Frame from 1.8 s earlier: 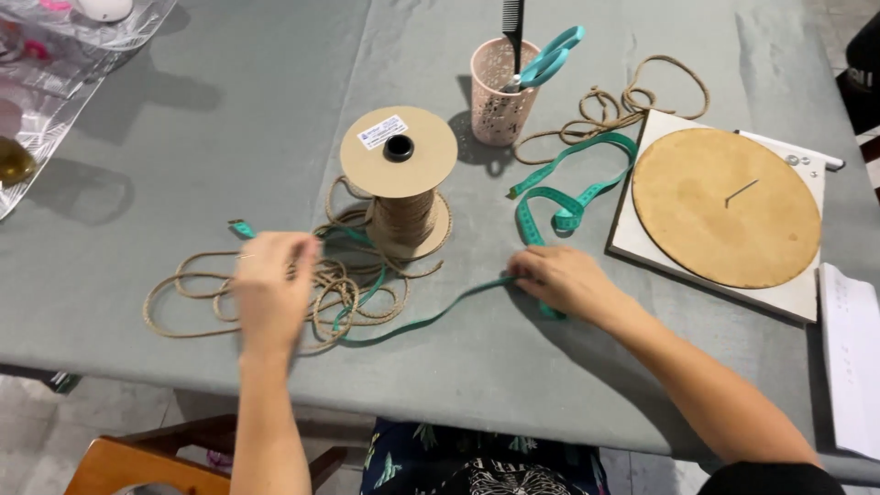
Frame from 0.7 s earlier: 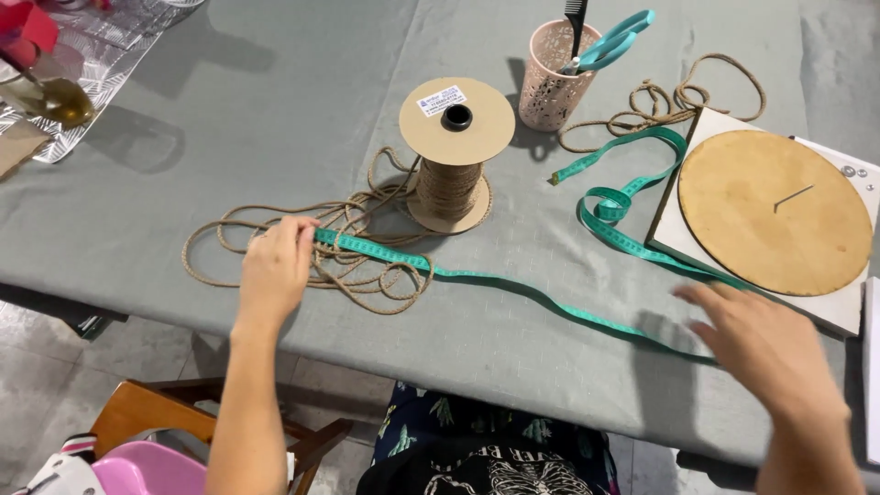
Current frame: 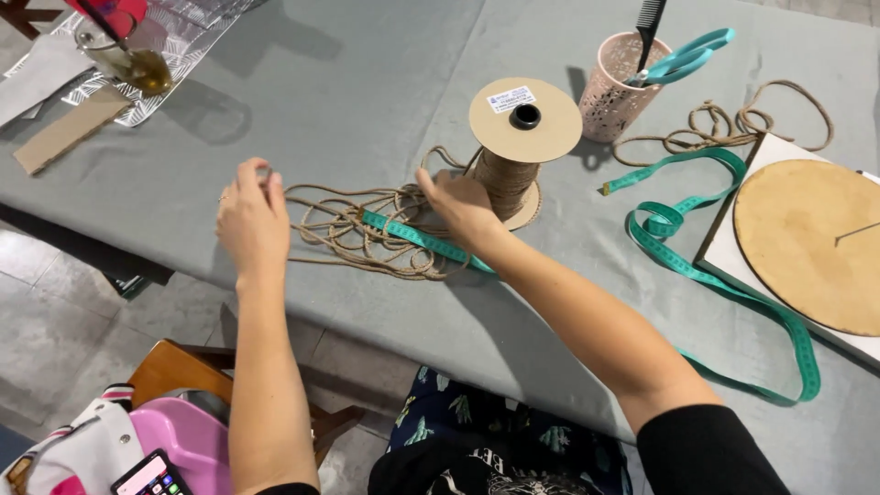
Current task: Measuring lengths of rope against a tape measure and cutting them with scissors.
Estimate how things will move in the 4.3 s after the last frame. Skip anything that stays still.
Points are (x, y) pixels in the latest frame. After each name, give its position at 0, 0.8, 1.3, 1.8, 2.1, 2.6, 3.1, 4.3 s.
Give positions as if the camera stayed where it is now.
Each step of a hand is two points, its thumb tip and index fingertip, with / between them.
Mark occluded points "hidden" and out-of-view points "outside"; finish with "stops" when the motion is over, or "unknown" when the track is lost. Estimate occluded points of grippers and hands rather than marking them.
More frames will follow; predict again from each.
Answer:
cardboard spool of tan rope: (514, 151) (514, 151) (514, 151) (549, 143) (555, 130) (658, 136) (643, 211) (667, 168)
loose tan rope length: (351, 231) (396, 232) (396, 232) (396, 232) (396, 232) (396, 232) (396, 232) (318, 223)
long tan rope strand: hidden (529, 200) (566, 198) (566, 215) (612, 242) (590, 257) (593, 307) (647, 310)
left hand: (275, 177)/(263, 168) (554, 275)/(538, 272) (528, 168)/(517, 165) (531, 141)/(540, 101) (506, 129)/(545, 94) (615, 128)/(642, 90) (672, 230)/(705, 134) (288, 202)/(264, 175)
right hand: (449, 197)/(430, 182) (563, 227)/(546, 224) (596, 210)/(578, 216) (602, 253)/(583, 262) (689, 316)/(663, 323) (622, 178)/(614, 171) (675, 203)/(672, 164) (664, 163)/(703, 126)

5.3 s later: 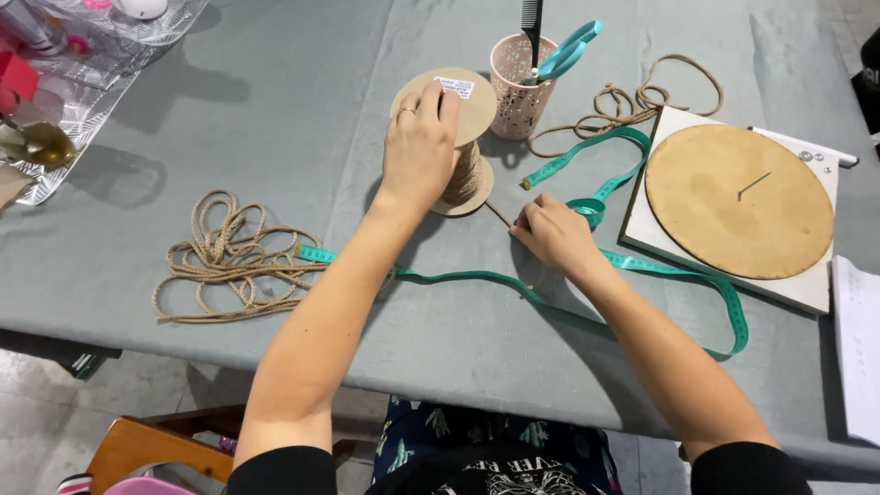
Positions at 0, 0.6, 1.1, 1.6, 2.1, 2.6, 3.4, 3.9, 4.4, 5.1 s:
cardboard spool of tan rope: (451, 142) (429, 153) (413, 143) (421, 145) (417, 142) (427, 134) (422, 140) (425, 137) (426, 151) (429, 148)
long tan rope strand: (502, 217) (532, 162) (768, 290) (615, 296) (573, 273) (607, 308) (583, 262) (589, 279) (660, 310) (519, 266)
left hand: (442, 144)/(448, 106) (399, 131)/(421, 117) (430, 151)/(405, 110) (432, 157)/(421, 108) (431, 142)/(410, 98) (461, 143)/(421, 102) (444, 149)/(412, 99) (456, 157)/(417, 105) (448, 160)/(430, 106) (446, 159)/(414, 115)
right hand: (511, 227)/(526, 225) (598, 161)/(597, 157) (863, 310)/(849, 303) (842, 272)/(856, 260) (424, 218)/(452, 206) (650, 345)/(643, 342) (437, 214)/(464, 197) (597, 306)/(600, 320) (820, 275)/(832, 254) (524, 280)/(538, 287)

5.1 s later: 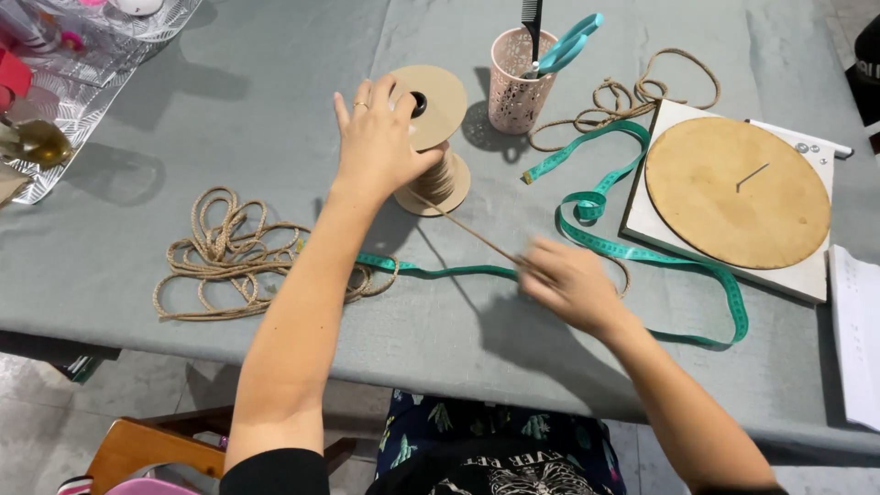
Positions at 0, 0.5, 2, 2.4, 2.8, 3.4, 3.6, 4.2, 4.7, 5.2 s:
cardboard spool of tan rope: (425, 142) (419, 145) (445, 146) (436, 144) (435, 152) (442, 146) (444, 150) (453, 129) (428, 125) (428, 122)
long tan rope strand: (516, 258) (661, 310) (710, 319) (583, 274) (608, 280) (660, 292) (640, 307) (708, 305) (546, 251) (585, 268)
left hand: (442, 152)/(410, 108) (432, 160)/(410, 116) (449, 169)/(440, 112) (474, 164)/(424, 118) (465, 158)/(419, 101) (453, 169)/(422, 110) (451, 171)/(419, 108) (440, 146)/(437, 99) (451, 144)/(423, 86) (603, 242)/(616, 196)
right hand: (521, 272)/(535, 279) (843, 313)/(854, 311) (867, 288)/(848, 271) (512, 191)/(504, 183) (479, 263)/(495, 262) (552, 243)/(582, 258) (651, 301)/(640, 292) (763, 269)/(764, 234) (549, 241)/(549, 227) (599, 225)/(606, 241)

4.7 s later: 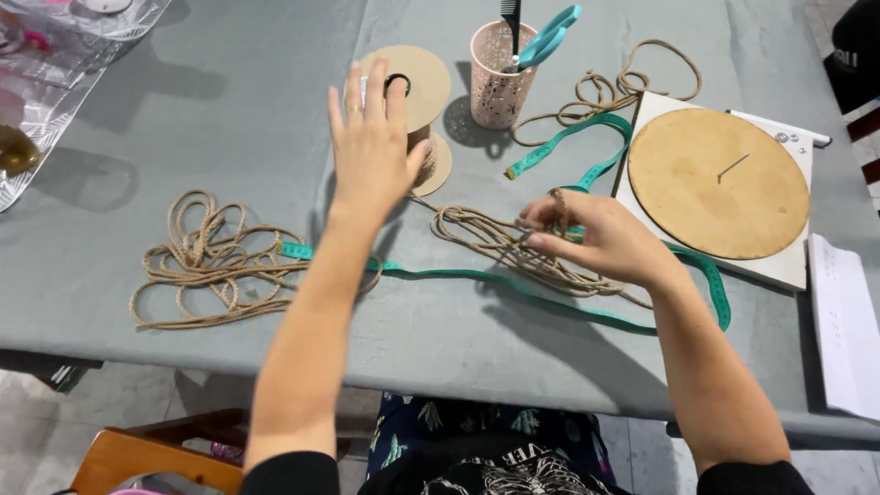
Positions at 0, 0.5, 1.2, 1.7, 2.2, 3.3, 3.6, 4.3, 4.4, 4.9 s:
loose tan rope length: (609, 91) (609, 91) (609, 91) (609, 91) (601, 101) (617, 102) (614, 106) (613, 111) (611, 112) (599, 125)
long tan rope strand: (529, 250) (568, 267) (555, 263) (557, 263) (549, 266) (558, 274) (493, 253) (562, 277) (564, 274) (526, 259)
left hand: (431, 142)/(400, 84) (585, 240)/(597, 193) (534, 255)/(520, 271) (550, 230)/(545, 237) (519, 232)/(533, 235) (569, 211)/(595, 201) (570, 220)/(598, 208) (580, 230)/(571, 255) (582, 225)/(572, 253) (496, 197)/(487, 227)
right hand: (532, 240)/(532, 226) (581, 223)/(588, 240) (628, 266)/(603, 250) (556, 226)/(554, 219) (598, 81)/(608, 88) (577, 228)/(582, 216) (572, 230)/(576, 229) (574, 232)/(570, 218) (578, 224)/(577, 215) outside

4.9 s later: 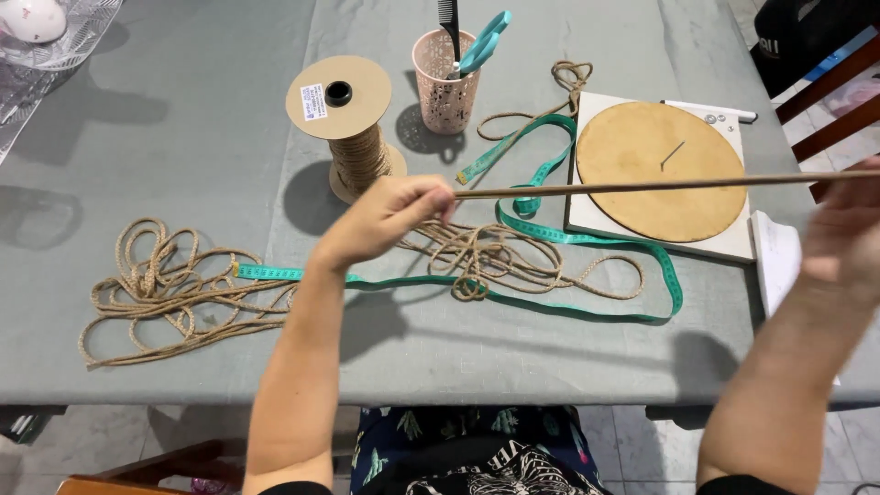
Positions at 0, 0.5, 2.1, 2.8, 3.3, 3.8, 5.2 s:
green tape measure: (571, 238) (571, 238) (571, 238) (571, 238) (571, 238) (571, 238) (549, 238)
loose tan rope length: (543, 117) (446, 164) (545, 176) (632, 192) (697, 171) (682, 170) (539, 122)
long tan rope strand: (488, 254) (471, 245) (545, 185) (619, 218) (698, 168) (685, 168) (548, 127)
left hand: (447, 194)/(443, 225) (357, 200)/(367, 235) (318, 188)/(330, 231) (472, 220)/(457, 258) (353, 221)/(338, 267) (248, 271)/(251, 312) (477, 201)/(484, 170)
right hand: outside outside/(871, 238) (843, 136)/(803, 143) (718, 120)/(693, 150) unknown

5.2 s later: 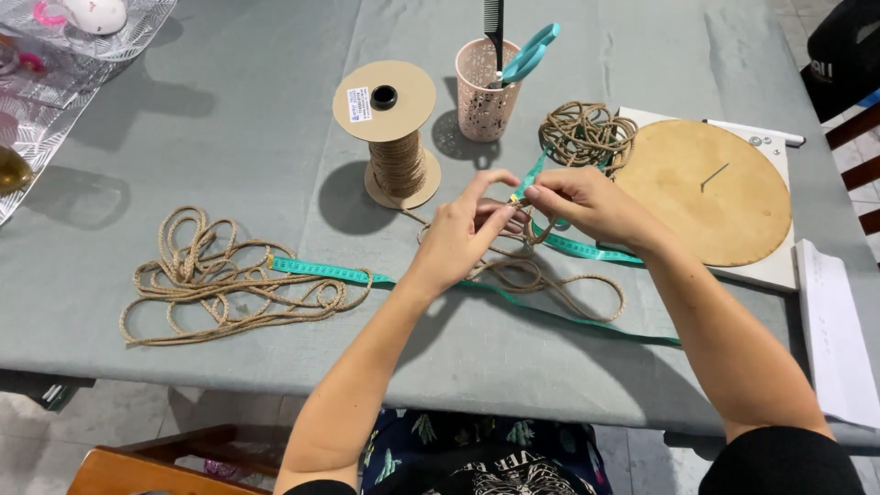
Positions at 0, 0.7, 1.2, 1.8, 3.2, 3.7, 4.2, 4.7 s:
loose tan rope length: (586, 136) (567, 135) (587, 130) (588, 130) (587, 131) (584, 129) (560, 128) (583, 134)
long tan rope strand: (588, 140) (569, 140) (590, 133) (591, 134) (590, 135) (587, 134) (563, 133) (586, 138)
teal-handled scissors: (520, 63) (515, 70) (608, 26) (590, 317) (554, 289) (585, 61) (507, 63) (521, 62)
left hand: (512, 209)/(521, 179) (510, 241)/(540, 241) (507, 255)/(541, 231) (518, 264)/(549, 240) (528, 281)/(562, 250) (511, 269)/(534, 241) (509, 275)/(530, 232) (507, 269)/(528, 210)
right hand: (526, 193)/(548, 223) (524, 45)/(515, 28) (650, 94)/(659, 75) (598, 355)/(602, 347) (549, 324)/(554, 310) (631, 77)/(626, 35) (532, 17)/(520, 20) (519, 233)/(511, 229)

